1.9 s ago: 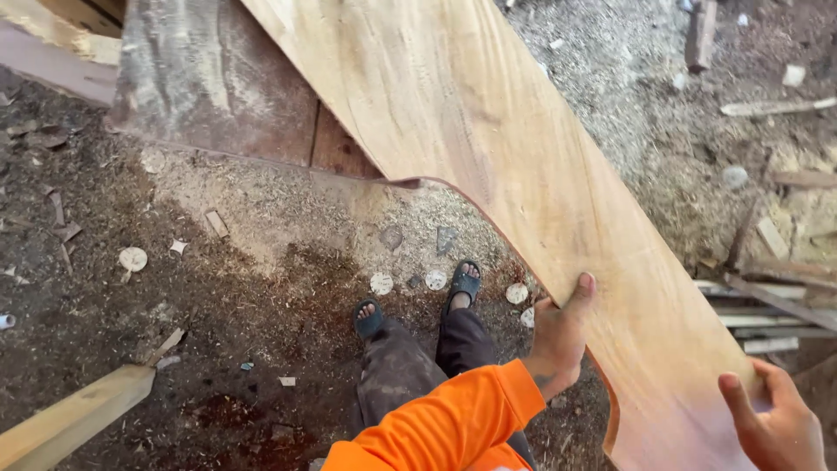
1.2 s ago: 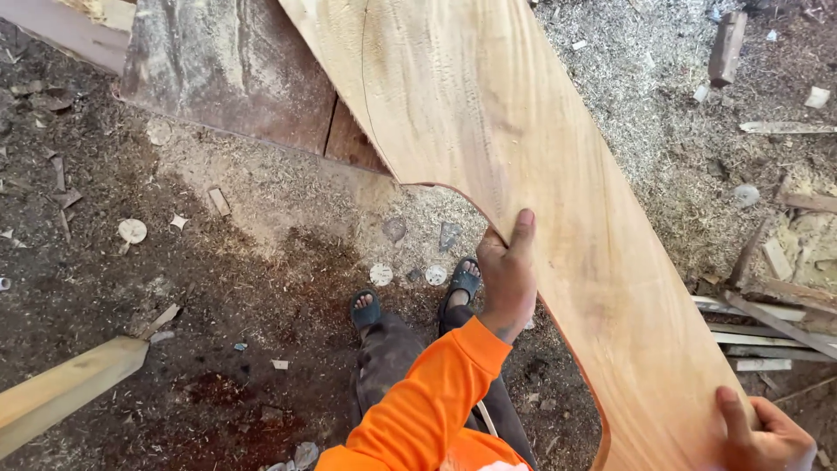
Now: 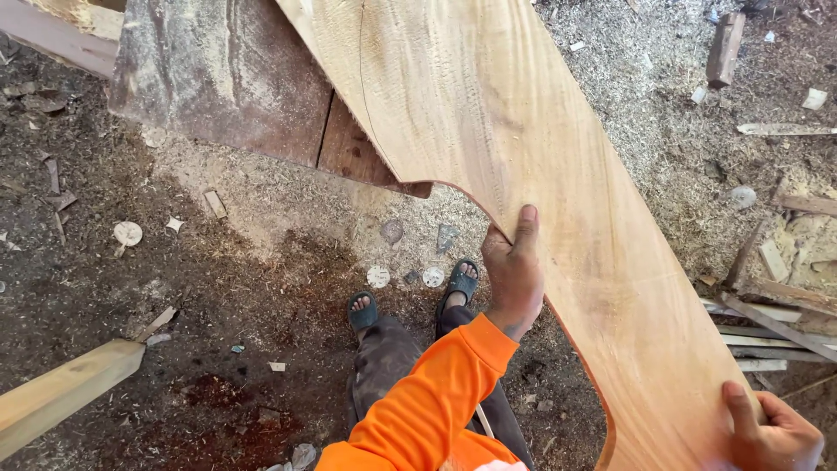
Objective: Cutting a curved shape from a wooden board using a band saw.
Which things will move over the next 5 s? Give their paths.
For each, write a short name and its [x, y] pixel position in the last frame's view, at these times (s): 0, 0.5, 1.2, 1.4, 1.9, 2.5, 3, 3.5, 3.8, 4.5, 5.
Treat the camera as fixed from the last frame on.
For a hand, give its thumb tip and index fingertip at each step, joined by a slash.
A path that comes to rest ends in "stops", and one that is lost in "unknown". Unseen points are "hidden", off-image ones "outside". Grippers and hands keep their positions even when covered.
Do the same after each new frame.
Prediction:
right hand: [730, 386]/[738, 404] [729, 387]/[737, 406] [720, 394]/[728, 413] [718, 395]/[728, 415] [713, 403]/[716, 426] [694, 418]/[698, 443] [675, 438]/[676, 455] [678, 430]/[678, 458] [679, 427]/[682, 452] [692, 422]/[695, 447] [689, 426]/[693, 447]

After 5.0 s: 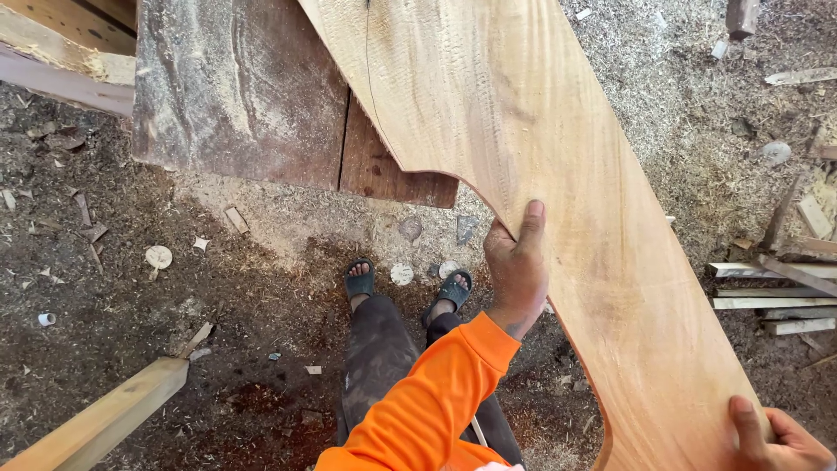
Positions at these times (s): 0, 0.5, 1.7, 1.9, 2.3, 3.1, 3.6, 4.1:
left hand: [534, 204]/[539, 193] [531, 201]/[537, 191] [528, 206]/[530, 195] [529, 206]/[530, 193] [530, 207]/[534, 198] [561, 246]/[560, 240] [563, 245]/[564, 242] [562, 240]/[559, 230]
right hand: [734, 398]/[738, 417] [737, 392]/[739, 421] [713, 414]/[718, 434] [708, 419]/[712, 438] [704, 422]/[710, 442] [705, 422]/[708, 444] [706, 419]/[707, 444] [708, 414]/[710, 442]

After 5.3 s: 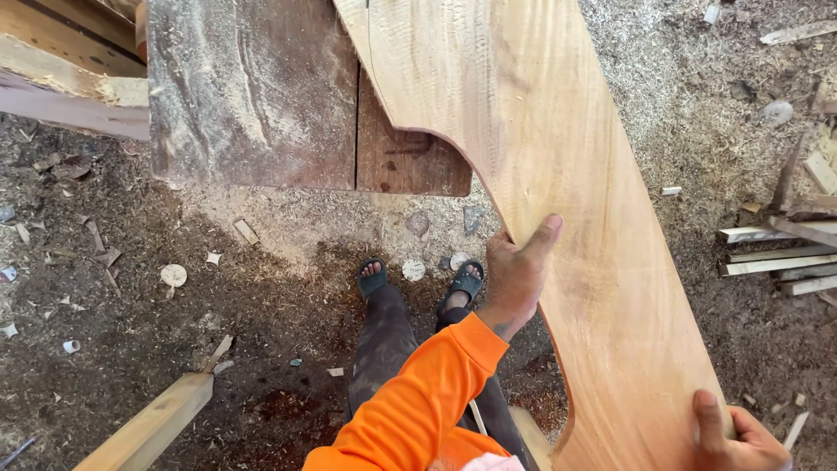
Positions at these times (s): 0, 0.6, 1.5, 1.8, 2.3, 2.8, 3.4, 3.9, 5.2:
left hand: [554, 221]/[558, 221] [552, 220]/[554, 215] [555, 219]/[556, 212] [555, 218]/[557, 212] [556, 216]/[557, 207] [554, 215]/[554, 204] [559, 238]/[562, 237] [564, 249]/[566, 241] [566, 242]/[566, 234]
right hand: [699, 393]/[700, 424] [694, 395]/[695, 428] [692, 398]/[690, 424] [691, 401]/[687, 427] [693, 396]/[696, 420] [691, 396]/[693, 420] [680, 409]/[677, 433] [672, 407]/[674, 430] [660, 412]/[663, 433]

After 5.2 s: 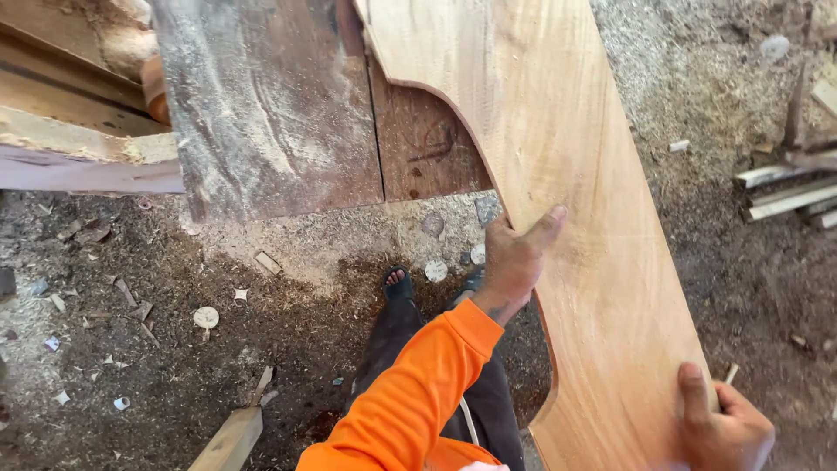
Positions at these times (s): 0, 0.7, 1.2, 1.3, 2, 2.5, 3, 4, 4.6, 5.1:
left hand: [557, 211]/[558, 203] [555, 213]/[555, 204] [554, 215]/[554, 205] [553, 216]/[554, 208] [553, 222]/[554, 212] [552, 224]/[551, 212] [553, 225]/[553, 216] [553, 229]/[553, 218] [555, 228]/[555, 219] [553, 209]/[553, 208]
right hand: [686, 367]/[693, 388] [675, 376]/[678, 403] [672, 382]/[670, 412] [670, 382]/[671, 410] [657, 393]/[660, 413] [654, 393]/[656, 418] [650, 398]/[651, 421] [642, 406]/[638, 427] [641, 406]/[638, 426] [635, 395]/[636, 416]

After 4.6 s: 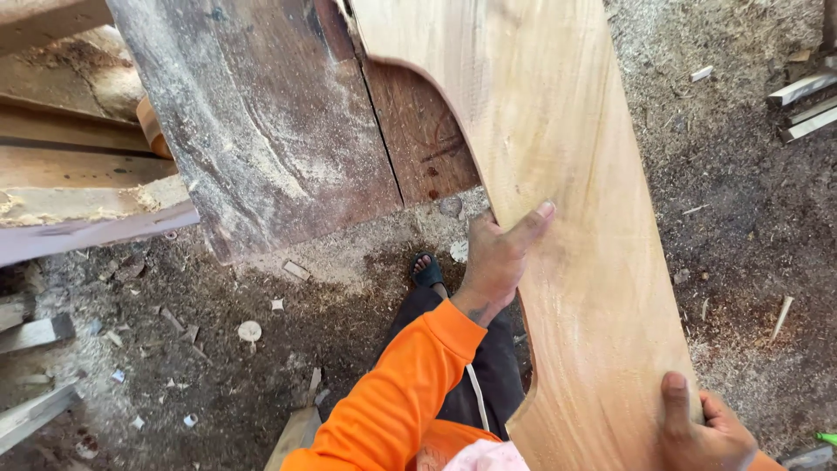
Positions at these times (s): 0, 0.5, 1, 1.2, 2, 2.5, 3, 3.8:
left hand: [545, 211]/[547, 200] [541, 191]/[543, 189] [535, 200]/[538, 193] stops
right hand: [675, 377]/[676, 397] [665, 367]/[671, 388] [662, 369]/[665, 392] [659, 373]/[660, 392] stops

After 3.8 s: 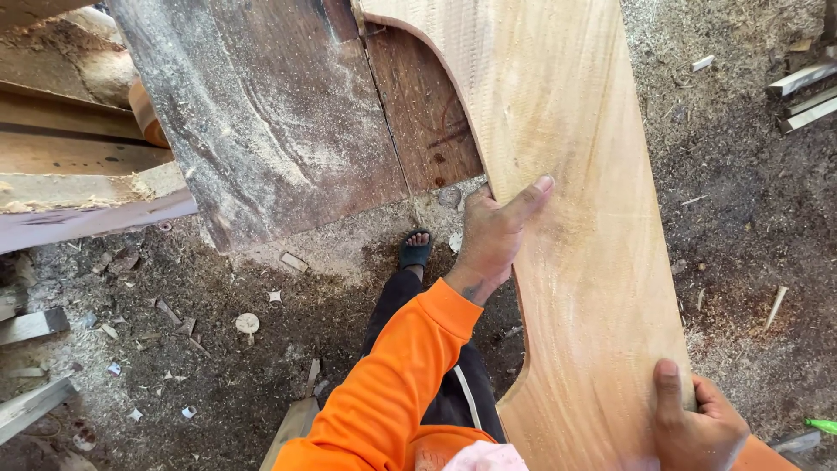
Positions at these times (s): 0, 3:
light wooden board with curved cutout: [551, 98] [633, 377]
left hand: [544, 186]/[546, 177] outside/[709, 460]

